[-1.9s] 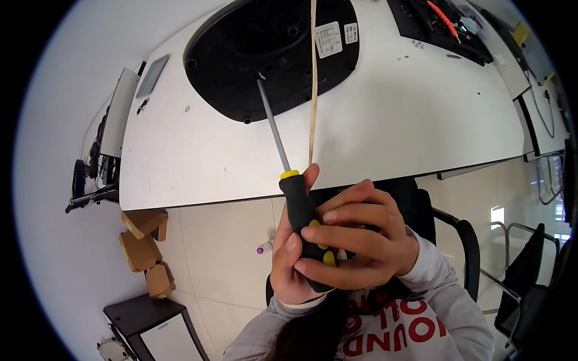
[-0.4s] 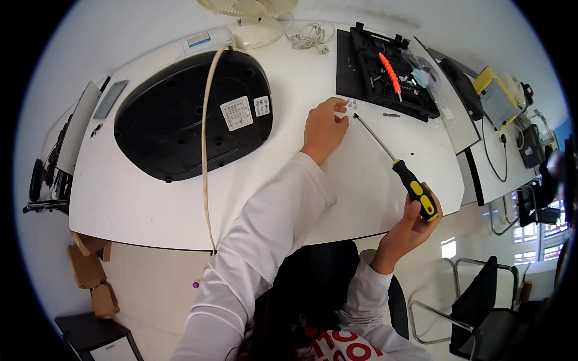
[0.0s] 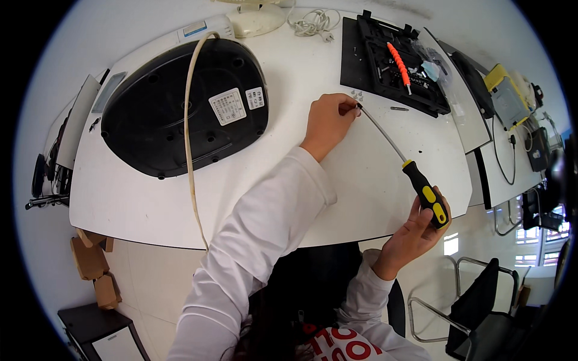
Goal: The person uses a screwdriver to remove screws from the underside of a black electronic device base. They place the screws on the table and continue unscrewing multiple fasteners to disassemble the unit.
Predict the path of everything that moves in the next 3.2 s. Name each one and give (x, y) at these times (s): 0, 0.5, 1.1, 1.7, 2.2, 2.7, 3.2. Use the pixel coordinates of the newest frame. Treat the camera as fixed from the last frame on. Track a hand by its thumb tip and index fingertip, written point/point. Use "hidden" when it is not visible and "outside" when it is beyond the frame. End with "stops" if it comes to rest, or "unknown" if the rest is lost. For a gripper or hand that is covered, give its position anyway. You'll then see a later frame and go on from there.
black and yellow screwdriver: (410, 168) (409, 168) (402, 170) (401, 169) (409, 172) (360, 190) (299, 186)
left hand: (357, 112)/(356, 107) (357, 111)/(357, 104) (356, 114)/(355, 109) (353, 101)/(351, 97) (363, 101)/(362, 90) (322, 222)/(322, 203) (260, 258)/(250, 244)
right hand: (433, 211)/(441, 198) (428, 209)/(440, 198) (417, 209)/(435, 200) (414, 209)/(433, 202) (424, 207)/(438, 200) (403, 225)/(407, 205) (336, 222)/(356, 207)

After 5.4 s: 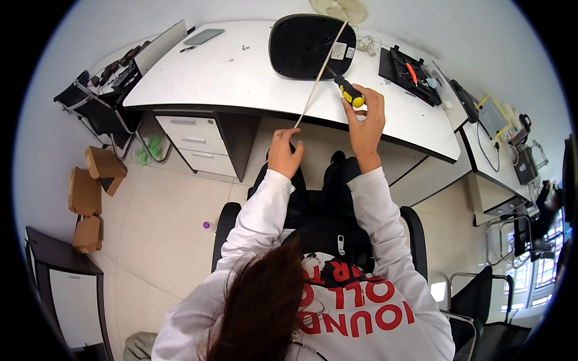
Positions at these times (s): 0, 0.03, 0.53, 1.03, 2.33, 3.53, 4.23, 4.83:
cream power cord: (310, 97) (309, 96) (297, 90) (300, 90) (304, 88) (308, 92) (307, 92) (303, 88)
left hand: (299, 143)/(298, 130) (297, 142)/(296, 129) (278, 128)/(284, 124) (282, 128)/(288, 125) (284, 129)/(283, 116) (292, 127)/(295, 123) (291, 126)/(294, 123) (277, 128)/(281, 127)
right hand: (346, 99)/(356, 88) (347, 99)/(356, 87) (340, 96)/(352, 85) (335, 105)/(346, 92) (341, 102)/(355, 93) (341, 110)/(344, 92) (332, 104)/(347, 94) (341, 106)/(343, 90)

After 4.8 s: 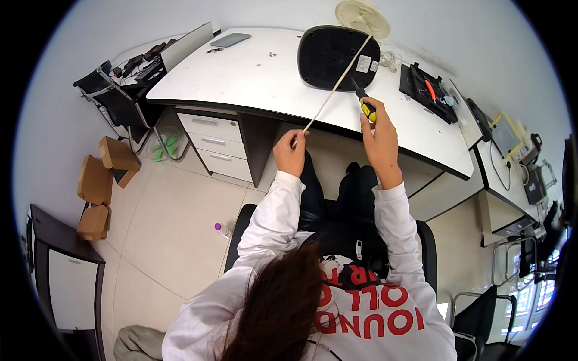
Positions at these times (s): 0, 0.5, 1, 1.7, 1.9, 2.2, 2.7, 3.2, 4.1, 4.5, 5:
black and yellow screwdriver: (361, 94) (364, 94) (366, 94) (371, 93) (371, 94) (371, 96) (372, 100) (377, 99) (383, 101) (379, 95) (376, 95)
cream power cord: (329, 97) (333, 112) (322, 131) (315, 142) stops
black smartphone: hidden hidden (226, 100) (226, 100) (226, 100) (223, 95) (224, 101) hidden hidden (221, 114) (217, 114)
left hand: (301, 133)/(304, 133) (313, 146)/(311, 143) (305, 134)/(301, 129) (246, 124)/(235, 109) (242, 114)/(229, 102) (249, 108)/(241, 94) (247, 107)/(245, 102) (233, 122)/(227, 119) (226, 129)/(221, 121) (232, 116)/(217, 107) (230, 120)/(216, 106)
right hand: (366, 116)/(368, 101) (372, 113)/(374, 99) (380, 104)/(384, 87) (390, 104)/(396, 91) (388, 105)/(394, 92) (387, 108)/(393, 95) (386, 115)/(394, 104) (393, 113)/(404, 105) (399, 116)/(410, 107) (398, 108)/(407, 97) (397, 108)/(403, 98)

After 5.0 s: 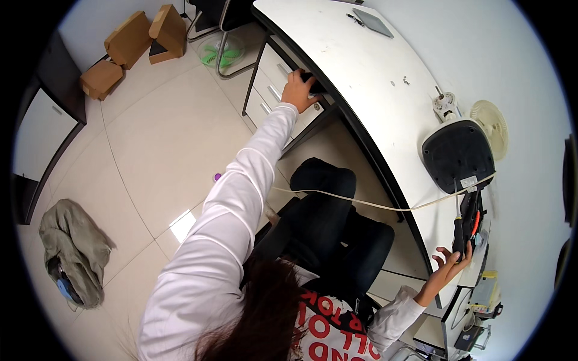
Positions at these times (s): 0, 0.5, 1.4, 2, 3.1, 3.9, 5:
black and yellow screwdriver: (458, 222) (458, 222) (453, 219) (454, 220) (450, 236) (447, 236) (454, 241)
left hand: (317, 98)/(315, 74) (302, 153)/(294, 136) (432, 160)/(444, 138) (436, 151)/(428, 119) (422, 145)/(419, 119) stops
right hand: (462, 251)/(469, 241) (460, 249)/(469, 240) (448, 245)/(458, 236) (449, 244)/(456, 235) (443, 257)/(450, 250) (437, 254)/(443, 255) (440, 255)/(452, 250)

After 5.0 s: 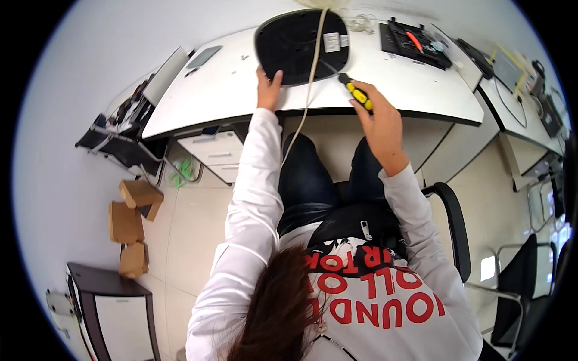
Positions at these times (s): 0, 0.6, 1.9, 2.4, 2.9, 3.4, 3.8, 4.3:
black and yellow screwdriver: (345, 79) (342, 79) (338, 80) (335, 81) (333, 82) (338, 76) stops
left hand: (279, 71)/(262, 64) (281, 72)/(265, 66) (334, 82)/(349, 88) (333, 87)/(347, 91) (328, 87)/(345, 87) (334, 84)/(351, 83) (340, 89)/(352, 85) (338, 87)/(353, 84)
right hand: (354, 100)/(357, 84) (356, 100)/(356, 88) (357, 107)/(355, 88) (347, 111)/(356, 86) (346, 110)/(346, 94) (360, 108)/(353, 87) (354, 102)/(363, 84) (352, 108)/(350, 83)

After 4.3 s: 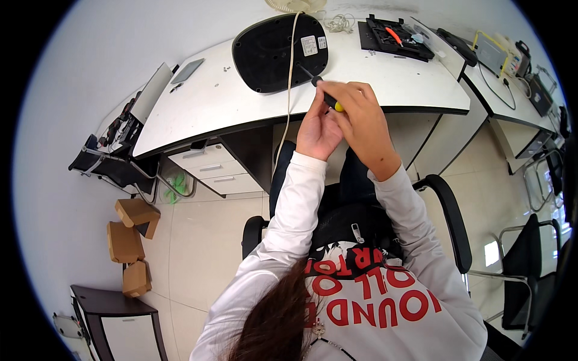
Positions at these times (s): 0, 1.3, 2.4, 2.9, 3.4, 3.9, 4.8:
right hand: (333, 109)/(328, 85) (339, 108)/(339, 86) (338, 111)/(339, 88) (335, 111)/(339, 85) (332, 118)/(328, 90) (335, 114)/(340, 91) (338, 112)/(336, 99)

